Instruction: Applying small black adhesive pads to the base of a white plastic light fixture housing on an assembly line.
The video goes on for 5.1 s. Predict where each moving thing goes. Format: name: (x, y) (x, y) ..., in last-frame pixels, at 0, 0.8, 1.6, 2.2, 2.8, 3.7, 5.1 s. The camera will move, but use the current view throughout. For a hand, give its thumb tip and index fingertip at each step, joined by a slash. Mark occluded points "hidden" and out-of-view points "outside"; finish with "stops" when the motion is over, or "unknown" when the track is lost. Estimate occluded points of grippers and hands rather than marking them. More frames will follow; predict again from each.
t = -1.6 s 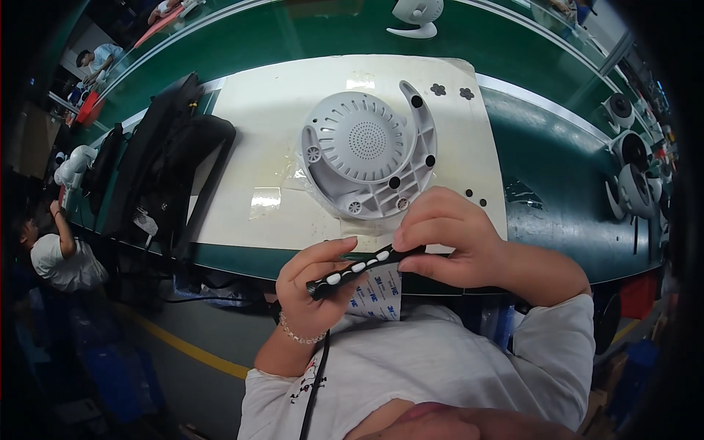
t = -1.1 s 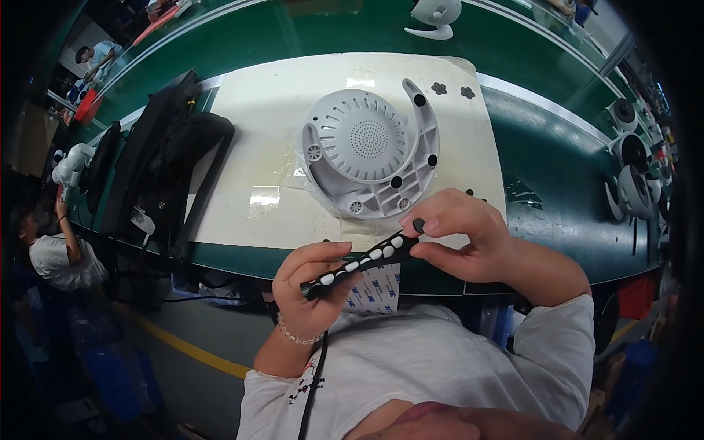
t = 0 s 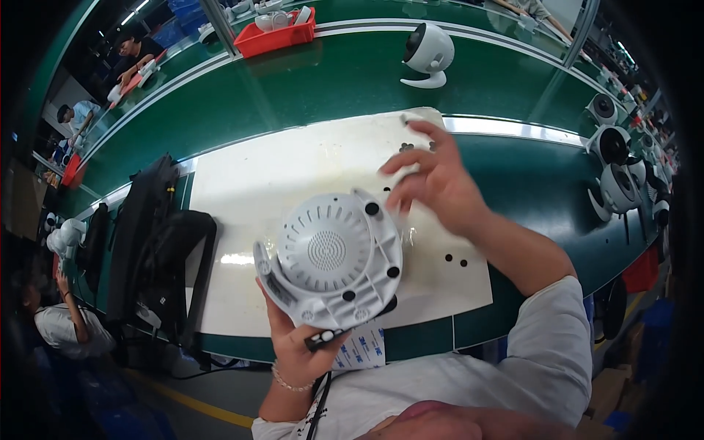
black adhesive pad sheet: (336, 333) (354, 334) (349, 354) (345, 362) (362, 323) (366, 318) (373, 319)
white round housing with stand: (328, 258) (336, 255) (332, 260) (332, 260) (334, 256) (341, 248) (343, 235)
white round housing with stand: (427, 53) (505, 124) (518, 153) stops
small black round pad: (404, 119) hidden (404, 312) (393, 345) (410, 239) (487, 345) (338, 283)
small black round pad: hidden hidden hidden hidden (402, 264) (425, 285) (351, 280)
left hand: (345, 333)/(336, 321) (344, 339)/(336, 326) (350, 359)/(333, 346) (355, 351)/(344, 343) (360, 322)/(348, 319) (347, 317)/(349, 309) (359, 325)/(359, 312)
right hand: (403, 180)/(407, 120) (496, 176)/(495, 152) (394, 354)/(392, 334) (385, 369)/(385, 373) (385, 305)/(399, 259) (415, 316)/(392, 318) (349, 332)/(325, 299)

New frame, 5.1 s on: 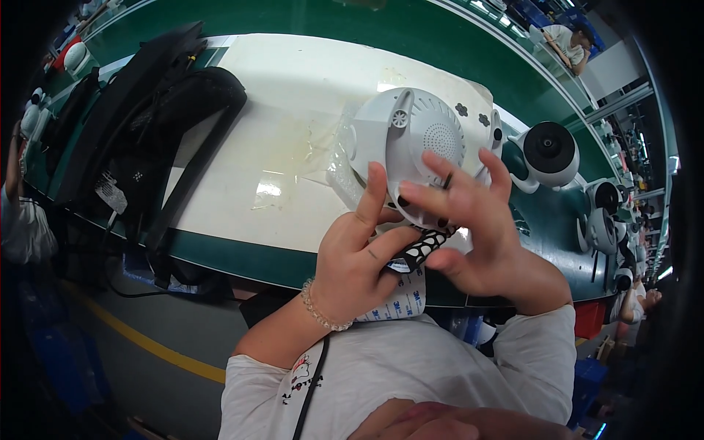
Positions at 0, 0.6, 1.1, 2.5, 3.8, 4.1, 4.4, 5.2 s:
black adhesive pad sheet: (420, 249) (428, 251) (426, 250) (410, 256) (402, 247) (407, 252) stops
white round housing with stand: (418, 148) (418, 160) (411, 156) (575, 96) stops
white round housing with stand: (547, 156) (547, 156) (547, 156) (552, 160) (430, 159) stops
small black round pad: (447, 181) (417, 126) (408, 133) hidden hidden hidden hidden hidden
small black round pad: (403, 201) (423, 211) (423, 211) hidden hidden hidden hidden hidden
left hand: (396, 254)/(412, 236) (397, 257)/(414, 242) (393, 257)/(412, 241) (381, 267)/(399, 248) (391, 269)/(388, 242) (396, 265)/(387, 247) (394, 265)/(388, 256) (395, 265)/(391, 252)
right hand: (427, 247)/(431, 195) (430, 128)/(428, 120) (444, 151)/(435, 125) (525, 209)/(532, 185) (462, 265)/(473, 209) (444, 257)/(445, 235) (454, 258)/(458, 249) (450, 261)/(461, 258)

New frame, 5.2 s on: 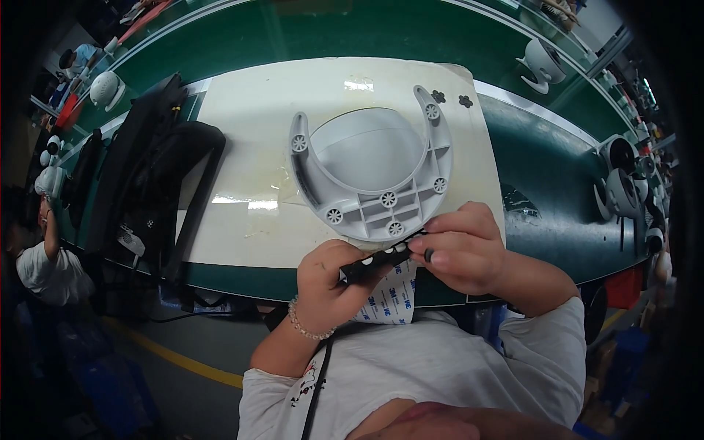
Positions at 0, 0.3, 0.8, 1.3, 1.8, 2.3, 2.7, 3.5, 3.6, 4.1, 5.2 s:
black adhesive pad sheet: (383, 260) (393, 254) (390, 267) (380, 276) (379, 269) (374, 261) (365, 260) (366, 259) (367, 259) (369, 260) (372, 261)
small black round pad: (428, 255) (451, 284) (476, 167) (478, 57) (531, 116) (507, 110) (476, 119) (429, 200) (407, 203) stops
small black round pad: hidden (421, 265) (439, 170) (446, 73) (458, 123) (466, 170) (445, 185) hidden hidden hidden (448, 184)
left hand: (379, 270)/(370, 258) (379, 273)/(374, 259) (376, 279)/(372, 267) (367, 268)/(375, 253) (364, 265)/(375, 249) (363, 261)/(371, 243) (366, 253)/(364, 241) (368, 251)/(365, 239) (367, 251)/(366, 238) (365, 258)/(369, 239) (367, 259)/(367, 247)
right hand: (426, 262)/(430, 259) (424, 284)/(429, 285) (457, 211)/(500, 174) (454, 128)/(473, 58) (466, 163)/(488, 105) (470, 180)/(499, 107) (456, 191)/(474, 125) (437, 205)/(438, 189) (421, 209)/(420, 197) (415, 245)/(423, 201) (397, 282)/(388, 284)

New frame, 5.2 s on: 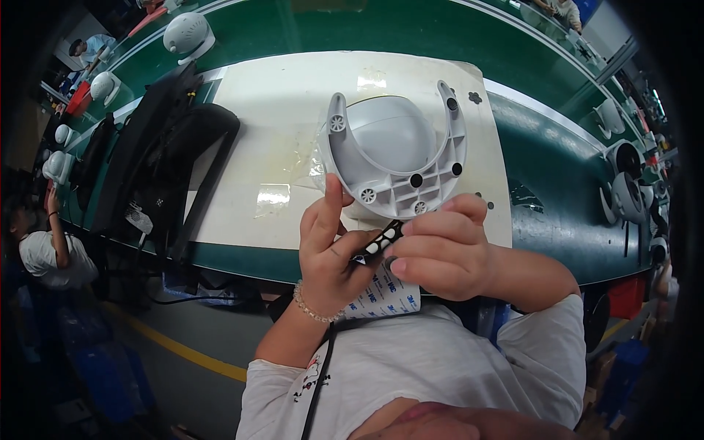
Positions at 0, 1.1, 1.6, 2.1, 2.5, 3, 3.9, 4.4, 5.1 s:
black adhesive pad sheet: (380, 243) (385, 238) (381, 240) (383, 236) (386, 237) (387, 235) (388, 232) (385, 233) (363, 228)
white round housing with stand: (393, 152) (391, 151) (392, 152) (390, 152) (379, 149) (383, 151) (361, 152) (425, 94) (498, 34)
white round housing with stand: (188, 36) (188, 36) (188, 36) (188, 36) (188, 36) (188, 36) (188, 36) (188, 36) (326, 1)
small black round pad: (389, 265) (455, 199) (500, 245) (456, 155) (367, 131) (406, 170) (339, 123) hidden hidden
small black round pad: hidden hidden (440, 194) (416, 209) (376, 198) (379, 194) (379, 194) hidden hidden
left hand: (374, 244)/(375, 230) (388, 245)/(376, 228) (389, 240)/(375, 224) (388, 238)/(376, 221) (390, 239)/(376, 225) (390, 237)/(376, 224) (391, 238)/(376, 227) (380, 249)/(362, 233) (358, 245)/(341, 235)
right hand: (404, 265)/(395, 263) (432, 216)/(448, 194) (450, 242)/(451, 241) (426, 202)/(451, 138) (388, 194)/(369, 131) (416, 212)/(398, 185) (380, 148)/(364, 107) (475, 46)/(462, 51) (331, 48)/(332, 37)

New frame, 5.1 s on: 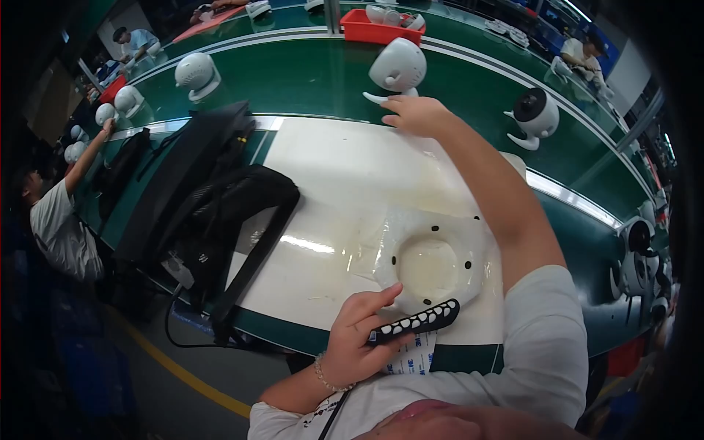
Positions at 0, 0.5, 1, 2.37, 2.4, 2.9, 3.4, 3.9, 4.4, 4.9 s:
black adhesive pad sheet: (414, 322) (409, 322) (415, 343) (431, 358) (432, 358) (425, 356) (434, 356) (445, 357) (434, 341) (418, 344)
white round housing with stand: (397, 69) (453, 130) (455, 272) stops
small black round pad: hidden hidden hidden hidden hidden hidden hidden hidden (522, 198) (524, 233)
small black round pad: hidden hidden hidden hidden hidden hidden hidden (464, 400) (545, 183) (561, 228)
left hand: (406, 336)/(394, 328) (403, 339)/(394, 327) (413, 357)/(406, 345) (429, 368)/(416, 359) (428, 368)/(416, 358) (423, 365)/(419, 359) (426, 359)/(420, 354) (426, 357)/(428, 349) (423, 344)/(425, 336) (419, 338)/(422, 330)
right hand: (392, 120)/(393, 106) (484, 105)/(478, 111) (521, 293)/(518, 257) (470, 358)/(470, 343) (470, 358)/(469, 342) (510, 342)/(502, 333) (478, 352)/(480, 347) (466, 392)/(466, 410) (521, 235)/(551, 178) (527, 266)/(554, 241)

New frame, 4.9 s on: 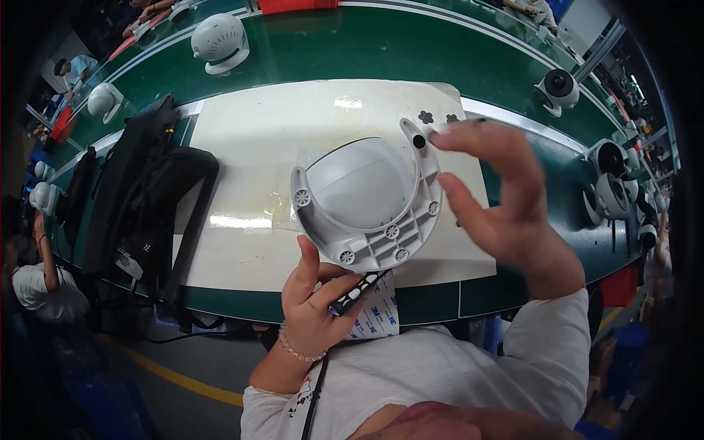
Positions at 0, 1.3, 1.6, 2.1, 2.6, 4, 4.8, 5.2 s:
black adhesive pad sheet: (359, 291) (350, 286) (349, 285) (349, 286) (344, 282) (365, 313) (367, 320) (371, 288)
small black round pad: (431, 134) (434, 208) stops
small black round pad: (480, 121) hidden hidden (444, 128) (460, 195) (393, 230) stops
small black round pad: hidden hidden hidden hidden hidden hidden (407, 333) (466, 232)
left hand: (361, 286)/(357, 275) (358, 276)/(352, 268) (357, 275)/(351, 268) (359, 276)/(352, 269) (359, 271)/(348, 260) (365, 309)/(358, 297) (373, 313)/(356, 313) (371, 296)/(350, 293)
right hand: (456, 179)/(466, 130) (445, 212)/(455, 159) (448, 208)/(453, 173) (433, 204)/(445, 125) (450, 216)/(455, 196) (392, 319)/(387, 298) (398, 348)/(401, 350) (424, 271)/(448, 245)

